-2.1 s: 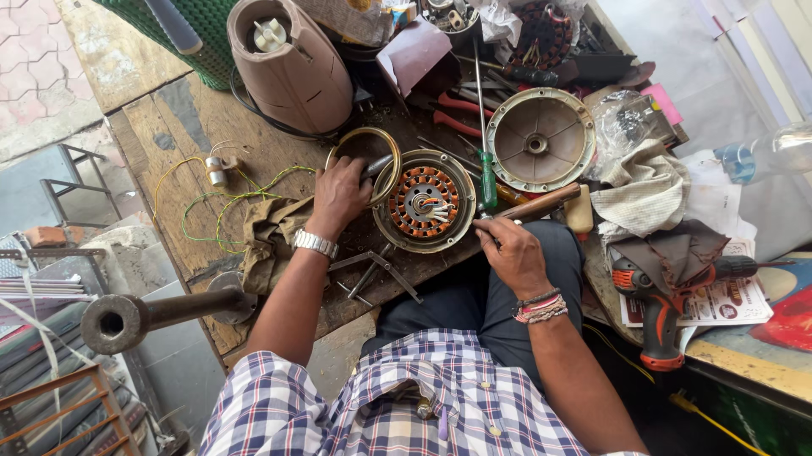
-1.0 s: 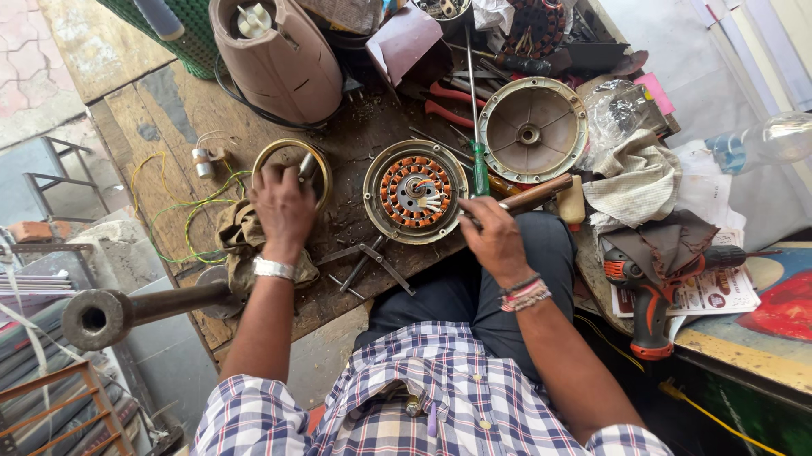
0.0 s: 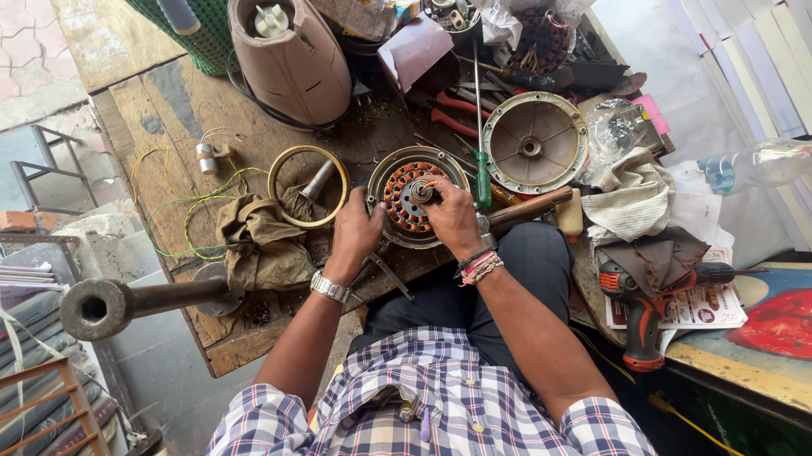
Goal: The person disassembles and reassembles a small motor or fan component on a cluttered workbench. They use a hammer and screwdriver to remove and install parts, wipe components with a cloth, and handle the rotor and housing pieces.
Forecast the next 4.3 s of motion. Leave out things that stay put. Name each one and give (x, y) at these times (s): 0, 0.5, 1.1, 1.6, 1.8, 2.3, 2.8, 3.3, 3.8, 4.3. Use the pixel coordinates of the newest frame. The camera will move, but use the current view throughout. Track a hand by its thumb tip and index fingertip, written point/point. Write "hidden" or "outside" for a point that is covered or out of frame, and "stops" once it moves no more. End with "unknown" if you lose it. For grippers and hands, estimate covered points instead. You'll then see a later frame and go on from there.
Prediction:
motor housing with copper-wound stator and shaft: (417, 196) (396, 164) (403, 151) (414, 149) (413, 149) (425, 139) (427, 140) (429, 144) (418, 141) (427, 138)
small ball bearing: hidden (447, 159) (454, 163) (452, 180) stops
left hand: (381, 206)/(365, 193) (390, 129)/(373, 104) (427, 130)/(411, 112) (423, 134)/(430, 123) (424, 132)/(429, 127) (440, 126)/(446, 112) (437, 128)/(445, 111) (437, 134)/(445, 119) (429, 127)/(440, 107) (438, 128)/(449, 107)
right hand: (414, 200)/(419, 179) (434, 162)/(433, 155) (453, 203)/(452, 193) (446, 194)/(460, 168) (443, 191)/(454, 166) (448, 183)/(469, 165) (442, 185)/(464, 161) (440, 195)/(451, 166) (554, 194)/(534, 187) (513, 209)/(513, 191)

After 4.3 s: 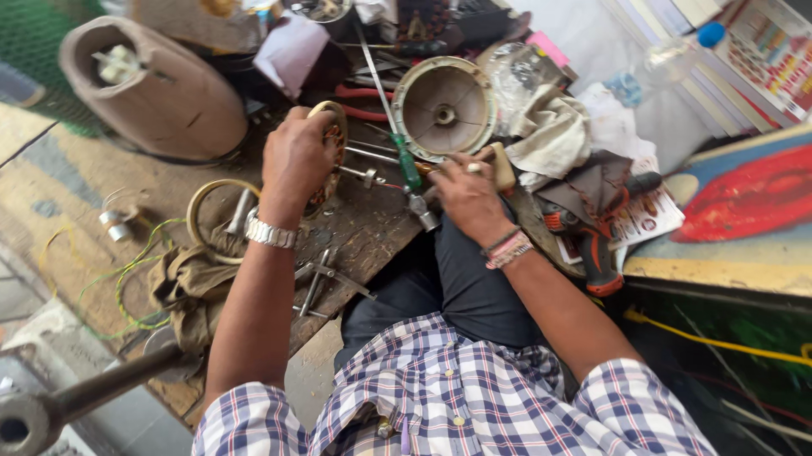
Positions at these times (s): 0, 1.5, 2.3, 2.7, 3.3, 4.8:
small oil bottle with red cap: (501, 167) (469, 43) (473, 50) stops
off-white cloth: (551, 138) (551, 138) (538, 134) (604, 168) (587, 185) (587, 185)
metal bearing puller: (322, 277) (322, 277) (322, 277) (322, 277) (316, 283) (303, 264)
right hand: (438, 190)/(432, 173) (477, 47)/(474, 28) (544, 144)/(555, 138) (630, 180)/(642, 184) (351, 310)/(342, 284) (333, 271)/(316, 249)

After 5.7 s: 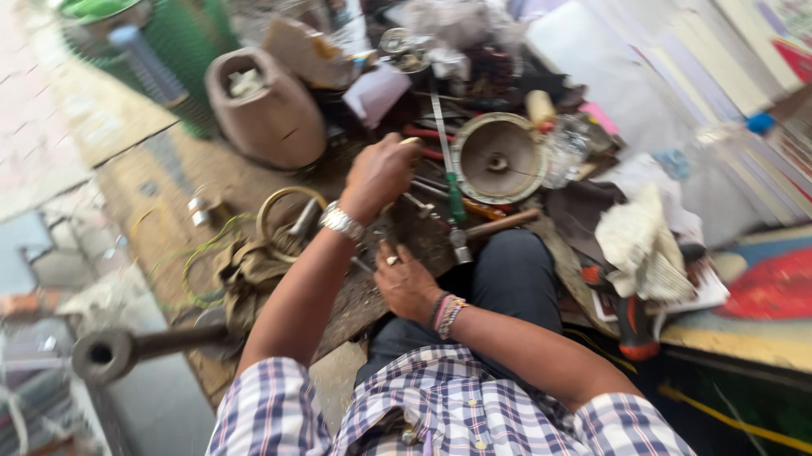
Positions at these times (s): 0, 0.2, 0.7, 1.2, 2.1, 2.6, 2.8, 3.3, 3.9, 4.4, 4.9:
wooden-handled ball-peen hammer: (496, 228) (496, 228) (496, 228) (496, 228) (496, 228) (496, 228) (496, 228) (497, 231) (472, 245) (439, 277) (434, 259)
metal bearing puller: (373, 248) (361, 272) (360, 270) (354, 276) stops
left hand: (405, 163)/(416, 158) (408, 163)/(414, 159) (407, 160)/(416, 149) (401, 167)/(417, 139) (406, 160)/(419, 132) (396, 160)/(411, 126) (392, 164)/(408, 127) stops
right hand: (385, 290)/(385, 274) (389, 290)/(386, 280) (381, 262)/(378, 245) (434, 230)/(463, 206) (424, 202)/(449, 197) (409, 213)/(429, 191) (409, 215)/(429, 195) (483, 243)/(476, 230) (442, 257)/(455, 232) (438, 252)/(437, 254) (434, 238)/(432, 239)

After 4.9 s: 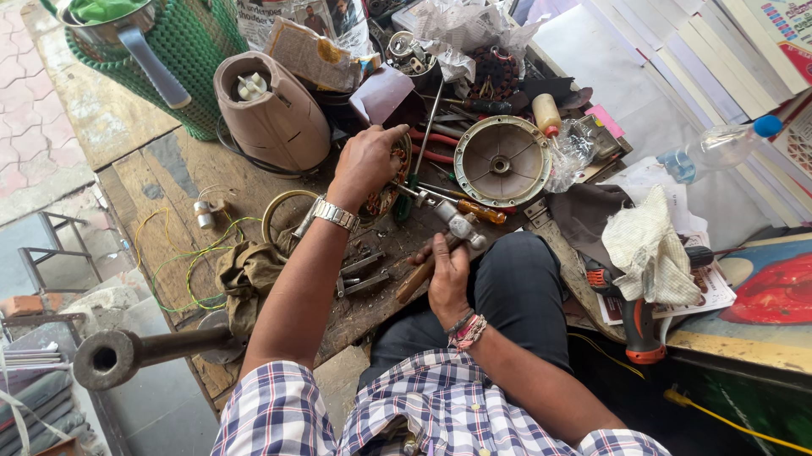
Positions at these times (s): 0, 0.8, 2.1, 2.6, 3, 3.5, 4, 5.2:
motor housing with copper-wound stator and shaft: (384, 175) (384, 178) (388, 182) (317, 142) (246, 141) (255, 145) (345, 160) (338, 137)
wooden-handled ball-peen hammer: (434, 258) (453, 286) stops
flanged steel pipe stand: (160, 348) (160, 348) (160, 348) (160, 348) (183, 359) (344, 325) (472, 198) (453, 215)
left hand: (389, 161)/(403, 126) (390, 158)/(405, 127) (381, 154)/(382, 159) (303, 87)/(301, 92) (200, 60)/(194, 51) (223, 83)/(224, 71) (345, 113)/(339, 123) (342, 122)/(326, 87)
right hand: (434, 238)/(432, 239) (435, 287)/(430, 265) (436, 273)/(436, 259) (285, 361)/(259, 308) (198, 374)/(179, 356) (338, 361)/(338, 347) (451, 190)/(464, 179) (506, 194)/(510, 180)

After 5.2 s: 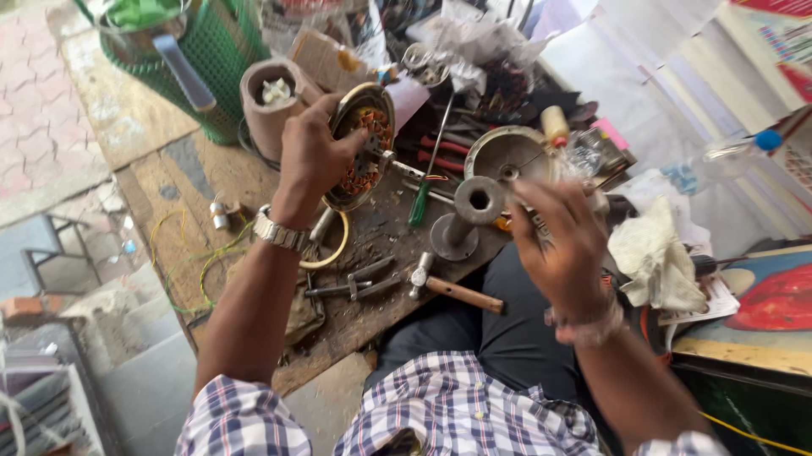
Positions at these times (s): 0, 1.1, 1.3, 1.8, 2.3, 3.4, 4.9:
motor housing with copper-wound stator and shaft: (357, 147) (431, 132) (433, 130) (442, 125) (439, 127) (451, 127) (372, 212)
wooden-handled ball-peen hammer: (457, 291) (457, 291) (457, 291) (451, 294) (612, 193) (648, 144) (447, 307)
left hand: (362, 133)/(349, 101) (443, 122)/(426, 98) (437, 125)/(426, 95) (445, 127)/(436, 86) (444, 121)/(432, 95) (448, 121)/(441, 90) (353, 188)/(344, 174)
right hand: (516, 204)/(520, 190) (486, 199)/(480, 180) (487, 198)/(484, 179) (457, 299)/(449, 276) (589, 245)/(626, 181) (626, 204)/(662, 141) (434, 307)/(430, 282)

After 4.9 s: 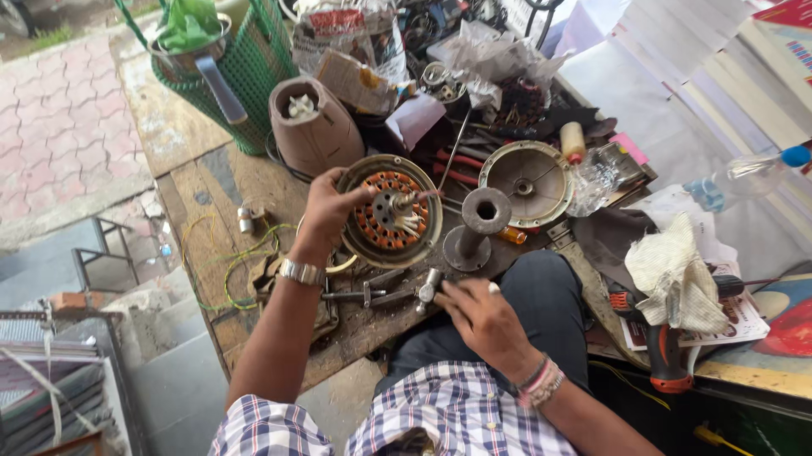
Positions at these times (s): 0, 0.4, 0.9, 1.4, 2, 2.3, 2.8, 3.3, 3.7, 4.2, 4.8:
brass-coloured ring: (325, 239) (325, 239) (325, 239) (325, 239) (325, 239) (325, 239) (325, 239) (306, 230) (293, 223) stops
motor housing with copper-wound stator and shaft: (390, 212) (390, 251) (392, 244) (367, 227) (399, 200) (398, 201) (392, 202) stops
metal bearing puller: (370, 293) (370, 293) (370, 293) (370, 293) (370, 293) (370, 293) (370, 293) (370, 293) (383, 275) (360, 265) (334, 265)
small ball bearing: hidden (407, 252) (418, 253) (453, 306) (466, 306) (467, 302) (468, 300) (470, 296) (474, 292) (464, 289) (412, 268)
olive-brown rag: (294, 298) (294, 298) (294, 298) (294, 298) (294, 298) (294, 298) (294, 298) (279, 294) (275, 281) stops
left hand: (374, 189)/(366, 176) (376, 236)/(370, 222) (377, 236)/(372, 217) (341, 217)/(327, 212) (381, 196)/(357, 203) (383, 215)/(374, 207) (348, 263)/(335, 253) (312, 268)/(311, 265) (389, 304)/(384, 255) (358, 284)/(357, 263) (403, 287)/(394, 285)
right hand: (448, 306)/(445, 281) (391, 264)/(402, 234) (400, 268)/(407, 244) (438, 319)/(442, 290) (456, 316)/(459, 290) (456, 312)/(460, 285) (459, 309)/(463, 285) (461, 306)/(466, 282) (467, 300)/(472, 279) (455, 298)/(460, 275) (454, 283)/(456, 262)

